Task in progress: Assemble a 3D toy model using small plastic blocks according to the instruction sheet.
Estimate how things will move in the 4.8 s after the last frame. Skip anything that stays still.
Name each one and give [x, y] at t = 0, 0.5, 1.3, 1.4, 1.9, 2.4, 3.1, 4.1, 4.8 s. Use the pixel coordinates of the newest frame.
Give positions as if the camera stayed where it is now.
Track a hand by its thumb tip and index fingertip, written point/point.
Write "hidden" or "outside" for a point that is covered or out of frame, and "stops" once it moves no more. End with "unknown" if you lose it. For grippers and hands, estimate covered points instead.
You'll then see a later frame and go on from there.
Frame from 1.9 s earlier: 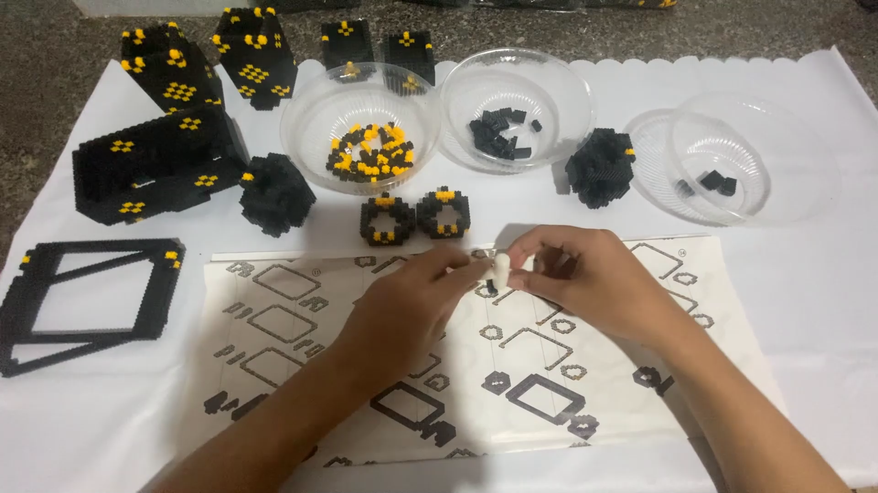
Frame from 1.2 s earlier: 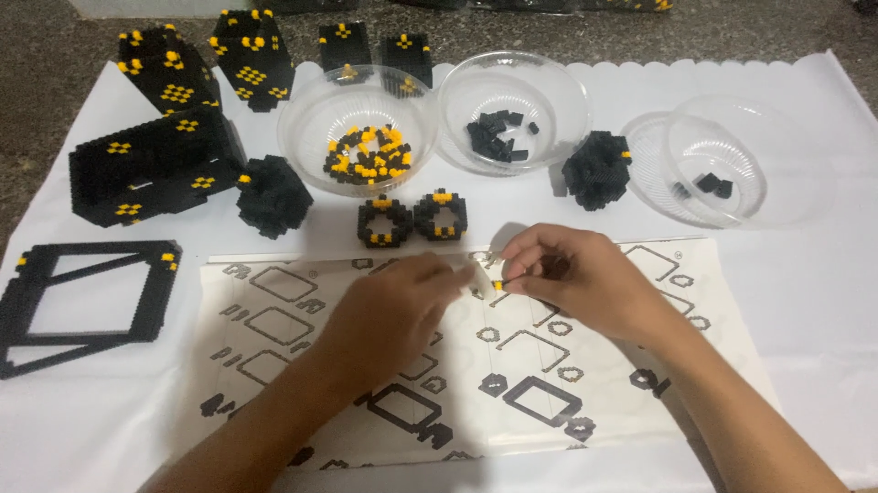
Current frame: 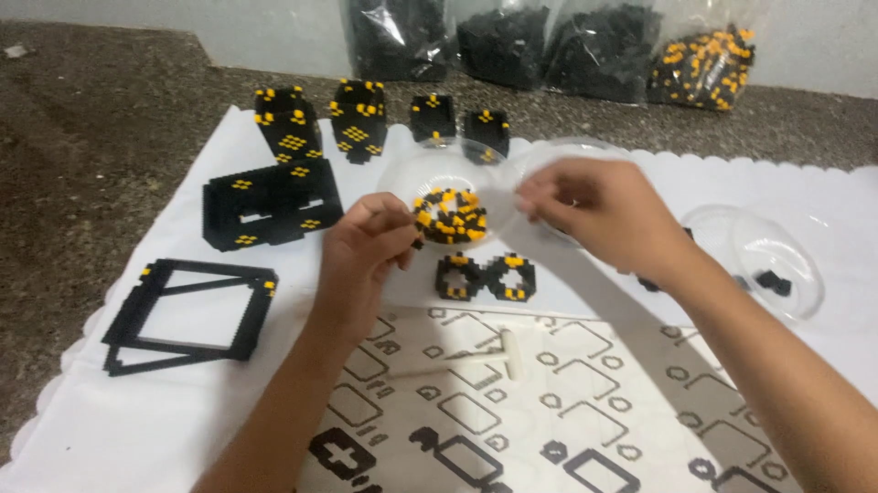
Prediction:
black and yellow block strip: [417, 241] [412, 235] [420, 236] [418, 236] [422, 238] [423, 239] hidden [499, 275] [534, 316]
small black block: hidden hidden hidden hidden hidden hidden hidden [623, 269] [602, 303]
left hand: [415, 232]/[405, 218] [405, 225]/[399, 204] [414, 227]/[408, 208] [413, 224]/[406, 205] [414, 226]/[408, 206] [416, 224]/[410, 208] [441, 243]/[436, 221] [487, 282]/[503, 266] [531, 327]/[531, 301]
right hand: [523, 204]/[517, 203] [442, 205]/[434, 199] [443, 194]/[436, 195] [454, 195]/[443, 193] [476, 204]/[459, 203] [472, 182]/[454, 180] [595, 204]/[590, 206] [634, 274]/[617, 264] [619, 306]/[604, 290]

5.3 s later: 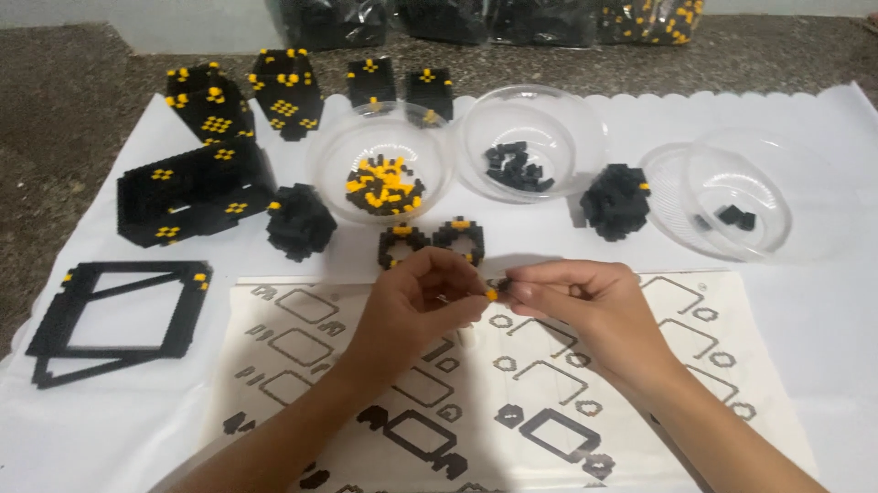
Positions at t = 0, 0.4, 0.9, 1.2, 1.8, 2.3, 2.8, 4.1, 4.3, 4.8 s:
small white plastic mallet: [466, 337] [466, 337] [466, 337] [466, 337] [466, 337] [466, 337] [466, 337] [527, 321] [527, 317] [519, 313]
black and yellow block strip: [490, 293] [490, 295] [491, 297] [492, 298] [492, 297] [494, 298] [529, 331] [513, 340] stops
small black block: [503, 286] [503, 290] [502, 291] [502, 291] [502, 292] [503, 294] [543, 322] hidden hidden hidden
left hand: [484, 308]/[476, 277] [484, 310]/[476, 277] [484, 312]/[479, 280] [484, 315]/[480, 282] [485, 314]/[482, 283] [484, 313]/[483, 281] [462, 326]/[461, 285] [495, 331]/[526, 312] [495, 326]/[523, 309] [488, 322]/[517, 308]
right hand: [516, 292]/[509, 273] [512, 300]/[506, 281] [510, 301]/[505, 282] [513, 303]/[506, 285] [513, 301]/[506, 283] [514, 303]/[505, 286] [552, 328]/[537, 320] [539, 332]/[525, 309] stops

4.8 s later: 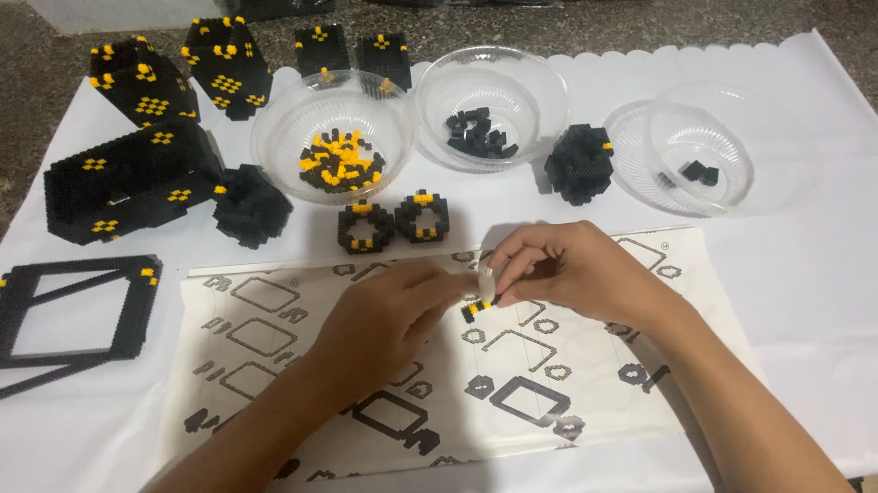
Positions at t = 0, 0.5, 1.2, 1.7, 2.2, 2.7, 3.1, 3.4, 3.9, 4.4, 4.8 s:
small white plastic mallet: [486, 285] [487, 303] [472, 278] [479, 282] [479, 284] [479, 294] [490, 297] [490, 301] [483, 284] [443, 303] [443, 305]
black and yellow block strip: [477, 308] [472, 315] [480, 305] [482, 306] [483, 307] [483, 314] [480, 319] [478, 312] [476, 300] [478, 302] [462, 293]
small black block: hidden hidden [497, 298] [496, 295] [495, 296] [494, 299] hidden hidden hidden [493, 288] [474, 288]
left hand: [451, 296]/[480, 279] [448, 314]/[481, 298] [442, 291]/[464, 270] [442, 309]/[476, 279] [438, 305]/[470, 286] [449, 301]/[465, 301] [455, 302]/[475, 296] [454, 308]/[480, 299] [454, 299]/[478, 280] [423, 282]/[428, 277] [450, 306]/[460, 261]
right hand: [500, 302]/[485, 284] [503, 303]/[489, 283] [505, 302]/[492, 265] [501, 295]/[495, 260] [502, 295]/[494, 264] [499, 305]/[482, 273] [501, 305]/[481, 272] [498, 313]/[477, 268] [498, 307]/[473, 250] [497, 298]/[477, 238] [482, 301]/[476, 234]

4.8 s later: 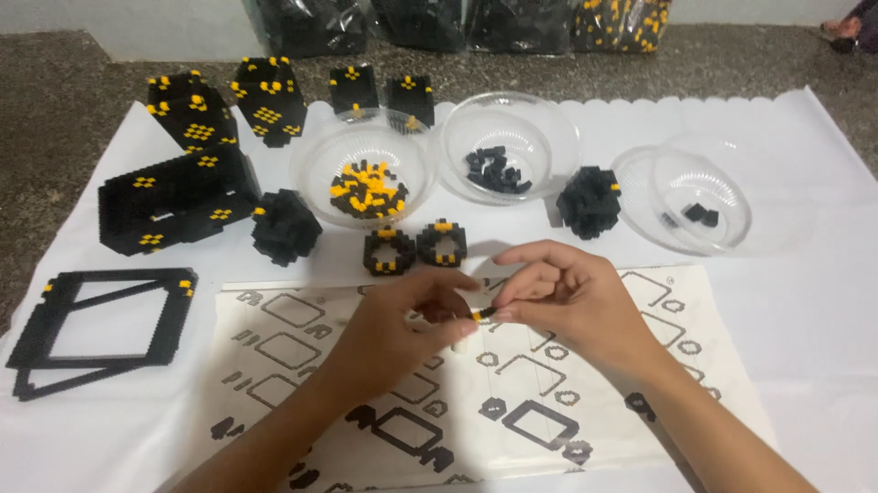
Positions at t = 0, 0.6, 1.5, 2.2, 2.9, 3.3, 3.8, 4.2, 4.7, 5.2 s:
black and yellow block strip: [480, 315] [320, 192] [328, 195] [422, 288] [509, 374] stops
small black block: [490, 311] hidden hidden hidden [523, 387] stops
flat black block: [709, 218] [709, 218] [709, 218] [709, 218] [726, 180] [738, 183] [749, 175] [705, 148] [552, 237] [555, 229]
left hand: [469, 326]/[479, 285] [320, 206]/[316, 188] [327, 214]/[323, 198] [493, 384]/[515, 373] [681, 242]/[711, 190] [742, 193]/[790, 157] [754, 188]/[815, 144] [692, 167]/[741, 112] [554, 257]/[593, 204] [516, 392]/[530, 372]
right hand: [498, 324]/[493, 261] [483, 173]/[483, 155] [451, 143]/[427, 130] [741, 210]/[701, 197] [737, 188]/[724, 141] [731, 199]/[722, 146] [742, 190]/[731, 130] [737, 189]/[739, 135] [555, 249]/[539, 239] [551, 241]/[542, 232]

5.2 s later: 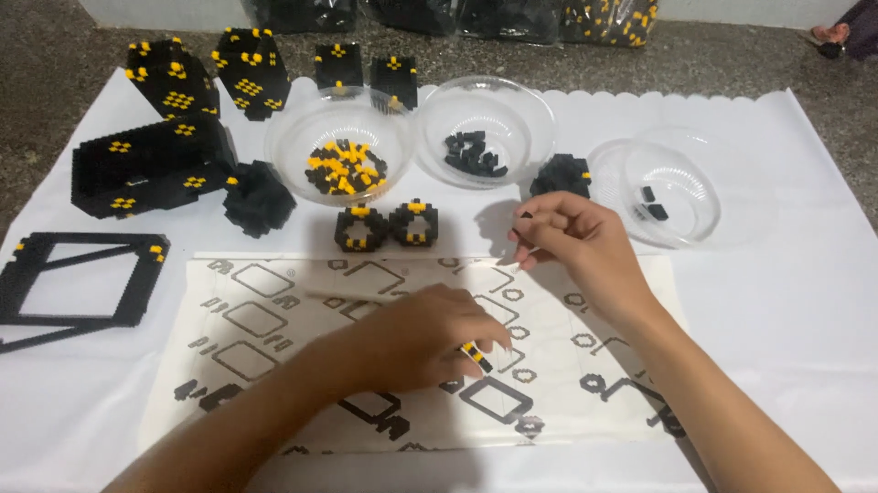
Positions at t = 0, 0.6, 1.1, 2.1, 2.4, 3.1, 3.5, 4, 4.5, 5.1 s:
small white plastic mallet: [370, 299] [370, 299] [370, 299] [370, 299] [370, 299] [370, 299] [370, 299] [370, 299] [470, 288] [483, 286]
black and yellow block strip: [475, 355] [454, 246] [456, 259] [467, 260] [470, 260] [458, 260] [455, 261] [462, 304] [455, 313] [460, 315]
small black block: [486, 366] [477, 307] [470, 258] [473, 259] [475, 259] [468, 258] [465, 259] [473, 301] [471, 304] [469, 309]
flat black block: [525, 216] [502, 233] [485, 249] [485, 255] [483, 256] [479, 257] [476, 258] [484, 295] hidden hidden
left hand: [478, 372]/[492, 353] [452, 257]/[462, 235] [466, 267]/[465, 234] [466, 271]/[462, 237] [468, 269]/[464, 237] [464, 269]/[461, 240] [464, 269]/[461, 240] [405, 314]/[410, 275] [441, 290]/[458, 289] [454, 283]/[470, 286]
right hand: [520, 228]/[514, 219] [511, 234]/[505, 218] [491, 259]/[487, 237] [490, 265]/[488, 247] [493, 265]/[490, 249] [486, 266]/[485, 250] [482, 271]/[481, 253] [486, 302]/[478, 291] [486, 306]/[468, 285] [489, 304]/[474, 279]

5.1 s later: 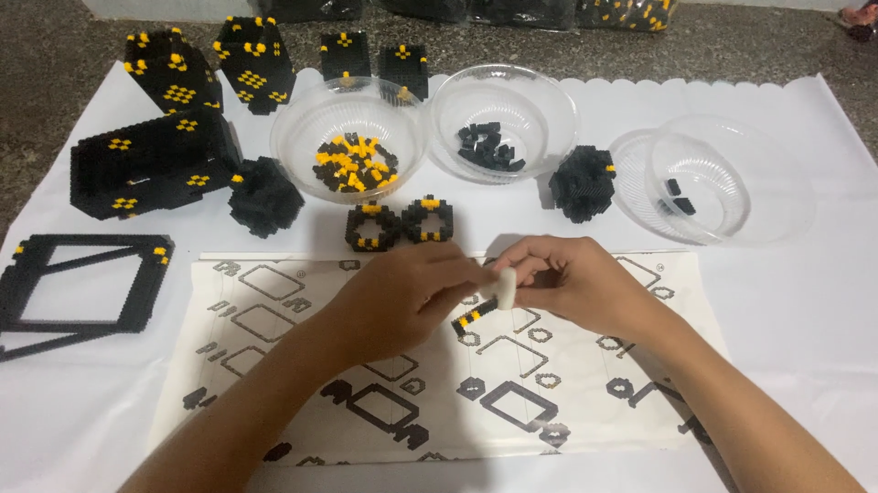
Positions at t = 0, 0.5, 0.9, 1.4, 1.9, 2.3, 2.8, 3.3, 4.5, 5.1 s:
small white plastic mallet: [505, 288] [496, 296] [508, 287] [495, 304] [483, 300] [497, 313] [492, 297] [507, 292] [457, 306] [461, 316]
black and yellow block strip: [475, 315] [471, 318] [480, 327] [476, 331] [490, 329] [489, 342] [485, 330] [477, 321] stops
left hand: [473, 284]/[489, 287] [464, 295]/[479, 297] [468, 286]/[498, 288] [458, 304]/[471, 306] [459, 288]/[470, 292] [471, 302]/[478, 309] [465, 293]/[471, 293] [476, 290]/[485, 290] [427, 301]/[431, 310] [435, 309]/[437, 314]
right hand: [508, 304]/[491, 278] [505, 306]/[488, 282] [511, 301]/[491, 274] [510, 300]/[487, 265] [504, 304]/[483, 253] [502, 311]/[477, 266] [503, 318]/[484, 261] [496, 322]/[480, 265] stops

